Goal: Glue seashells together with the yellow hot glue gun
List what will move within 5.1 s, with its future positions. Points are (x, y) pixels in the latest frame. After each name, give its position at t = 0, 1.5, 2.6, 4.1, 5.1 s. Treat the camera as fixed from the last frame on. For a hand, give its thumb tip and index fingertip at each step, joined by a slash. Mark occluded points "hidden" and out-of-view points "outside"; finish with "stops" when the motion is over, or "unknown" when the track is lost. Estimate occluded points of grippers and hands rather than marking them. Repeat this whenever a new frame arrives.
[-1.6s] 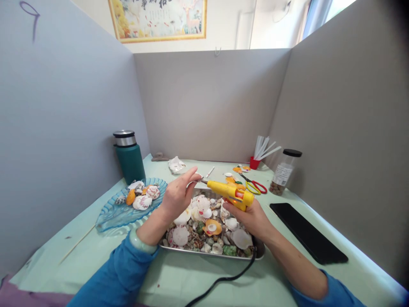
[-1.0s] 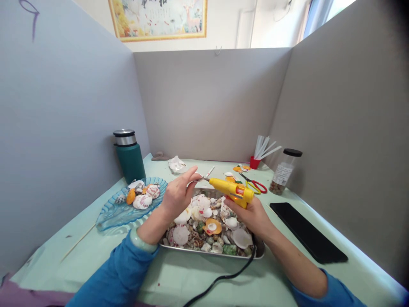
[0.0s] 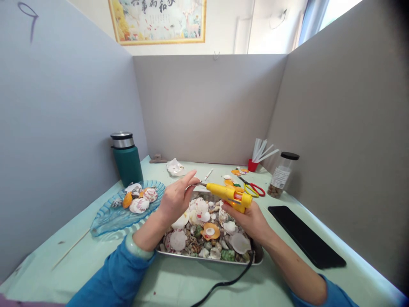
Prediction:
yellow hot glue gun: (231, 195) (230, 195) (229, 196) (221, 227) (221, 227)
purple-speckled scallop shell piece: (196, 184) (196, 185) (196, 185) (208, 194) (209, 199)
left hand: (193, 187)/(197, 172) (193, 187)/(197, 172) (193, 187)/(197, 172) (206, 196)/(205, 174) (208, 202)/(212, 182)
right hand: (223, 206)/(220, 198) (223, 206)/(221, 201) (223, 207)/(220, 200) (219, 195)/(215, 197) (215, 199)/(217, 204)

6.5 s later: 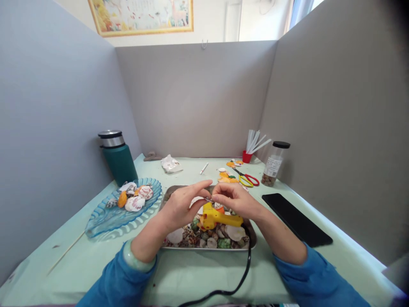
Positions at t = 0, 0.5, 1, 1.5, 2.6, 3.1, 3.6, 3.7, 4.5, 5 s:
purple-speckled scallop shell piece: (206, 200) (206, 199) (205, 191) (204, 190) (204, 194) (204, 190) (204, 192) stops
left hand: (203, 202)/(211, 183) (204, 200)/(211, 181) (204, 194)/(202, 173) (203, 193)/(202, 172) (204, 194)/(202, 176) (203, 192)/(201, 174) (203, 191)/(201, 174) (202, 189)/(198, 173) (202, 191)/(199, 170) (197, 183)/(192, 170)
right hand: (212, 198)/(216, 202) (212, 197)/(215, 202) (212, 192)/(210, 191) (210, 195)/(212, 198) stops

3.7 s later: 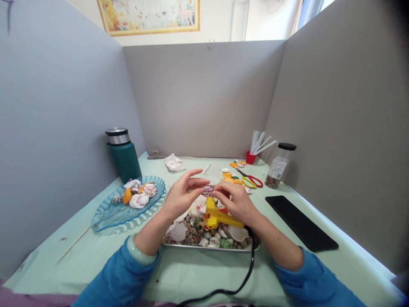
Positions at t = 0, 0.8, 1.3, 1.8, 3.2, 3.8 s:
left hand: (206, 189)/(202, 172) (205, 190)/(203, 170) (201, 182)/(196, 169) (198, 178)/(197, 171) (209, 192)/(206, 175) (205, 188)/(202, 177)
right hand: (213, 193)/(214, 197) (213, 193)/(214, 199) (214, 194)/(214, 198) (214, 194)/(214, 198) (212, 194)/(212, 197) (270, 143)/(275, 137)

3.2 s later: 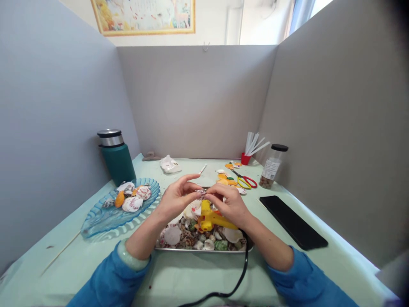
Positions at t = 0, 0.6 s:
right hand: (206, 195)/(206, 198) (263, 145)/(268, 138)

